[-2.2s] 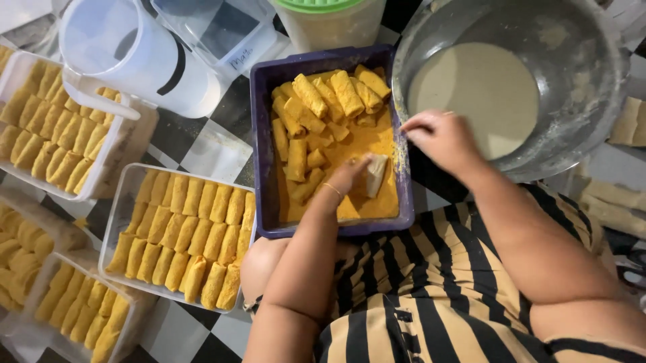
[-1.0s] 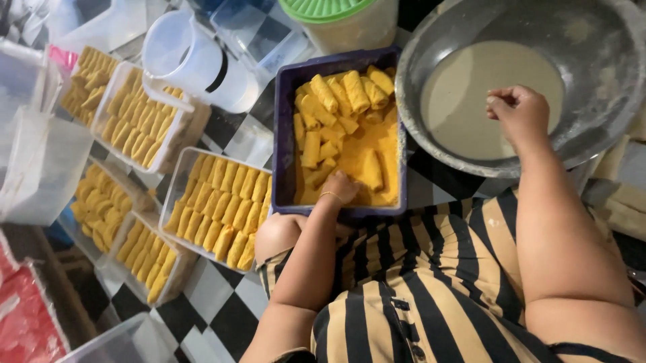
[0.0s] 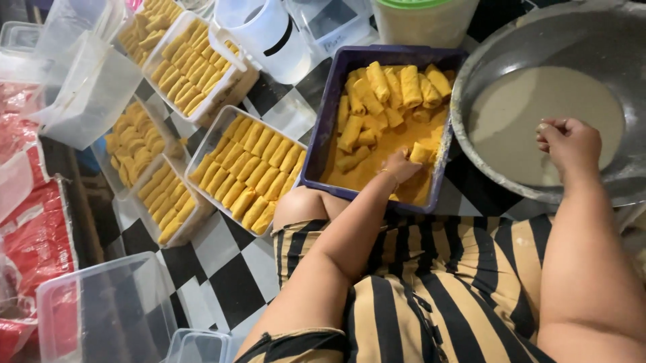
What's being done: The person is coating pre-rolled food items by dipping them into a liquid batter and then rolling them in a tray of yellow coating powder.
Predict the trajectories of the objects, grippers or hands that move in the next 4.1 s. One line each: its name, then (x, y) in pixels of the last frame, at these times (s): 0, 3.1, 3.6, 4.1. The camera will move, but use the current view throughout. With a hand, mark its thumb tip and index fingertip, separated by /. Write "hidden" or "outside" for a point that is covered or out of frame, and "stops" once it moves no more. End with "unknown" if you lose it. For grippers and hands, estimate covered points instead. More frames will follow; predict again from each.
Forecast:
yellow coated roll: (422, 152) (233, 123) (229, 140) (223, 138)
left hand: (421, 166)/(412, 159) (245, 135)/(235, 118) (237, 141)/(230, 137) (369, 97)/(364, 87)

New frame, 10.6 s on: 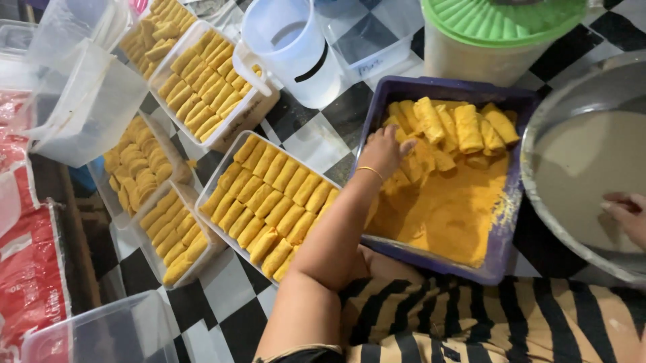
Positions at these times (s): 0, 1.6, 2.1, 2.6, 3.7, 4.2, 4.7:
yellow coated roll: (398, 136) (268, 186) (261, 223) hidden hidden hidden hidden
yellow coated roll: hidden (382, 151) (382, 151) (382, 151) (365, 155) (250, 222) hidden
left hand: (412, 142)/(394, 128) (282, 200)/(268, 179) (262, 232)/(256, 221) (287, 208)/(276, 200) (369, 173)/(361, 147) (254, 229)/(244, 213) (294, 201)/(286, 191)

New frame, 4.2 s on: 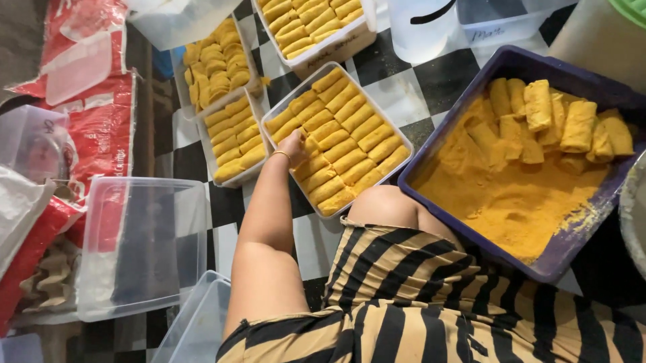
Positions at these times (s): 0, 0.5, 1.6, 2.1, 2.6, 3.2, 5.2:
yellow coated roll: (483, 137) (483, 137) (473, 140) (311, 129) hidden hidden hidden
yellow coated roll: (511, 136) (511, 136) (511, 136) (511, 136) (511, 136) (512, 156) hidden
left hand: (310, 157)/(305, 139) (366, 137)/(362, 125) (472, 151)/(471, 127) (311, 138)/(310, 123) (332, 125)/(330, 111) (501, 154)/(486, 141) (315, 122)/(304, 107)

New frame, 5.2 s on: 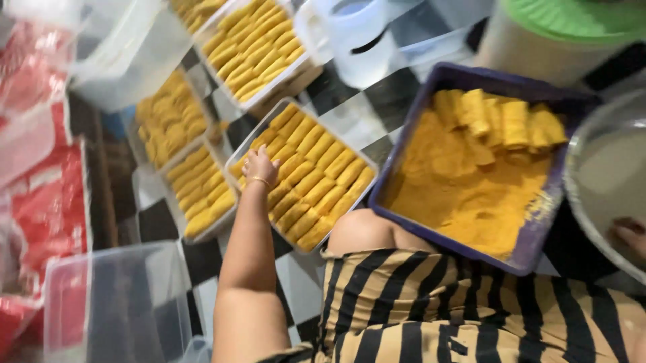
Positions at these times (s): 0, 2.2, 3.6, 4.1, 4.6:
yellow coated roll: (444, 109) (444, 109) (262, 162) (254, 174) hidden
left hand: (281, 162)/(268, 149) (407, 142)/(403, 120) (265, 170)/(261, 151) (258, 169)/(247, 167) (410, 143)/(417, 135)
right hand: (610, 237)/(612, 226) (626, 260)/(624, 255) unknown

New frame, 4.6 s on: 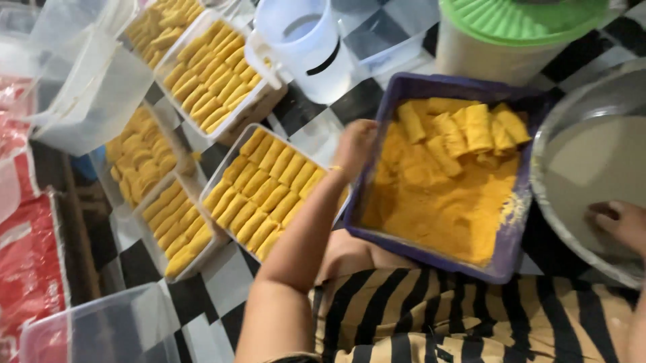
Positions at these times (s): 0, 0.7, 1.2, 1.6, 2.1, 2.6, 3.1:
yellow coated roll: (411, 121) (390, 141) (311, 209) (321, 207) hidden hidden hidden
yellow coated roll: (443, 156) (443, 156) (443, 156) (443, 156) (434, 165) (426, 174) (298, 200)
left hand: (365, 135)/(371, 126) (392, 157)/(385, 135) (314, 218)/(305, 196) (326, 215)/(322, 206) (422, 162)/(422, 159) (422, 182)/(411, 156) (304, 202)/(298, 189)
right hand: (593, 217)/(594, 210) (581, 212)/(577, 209) unknown

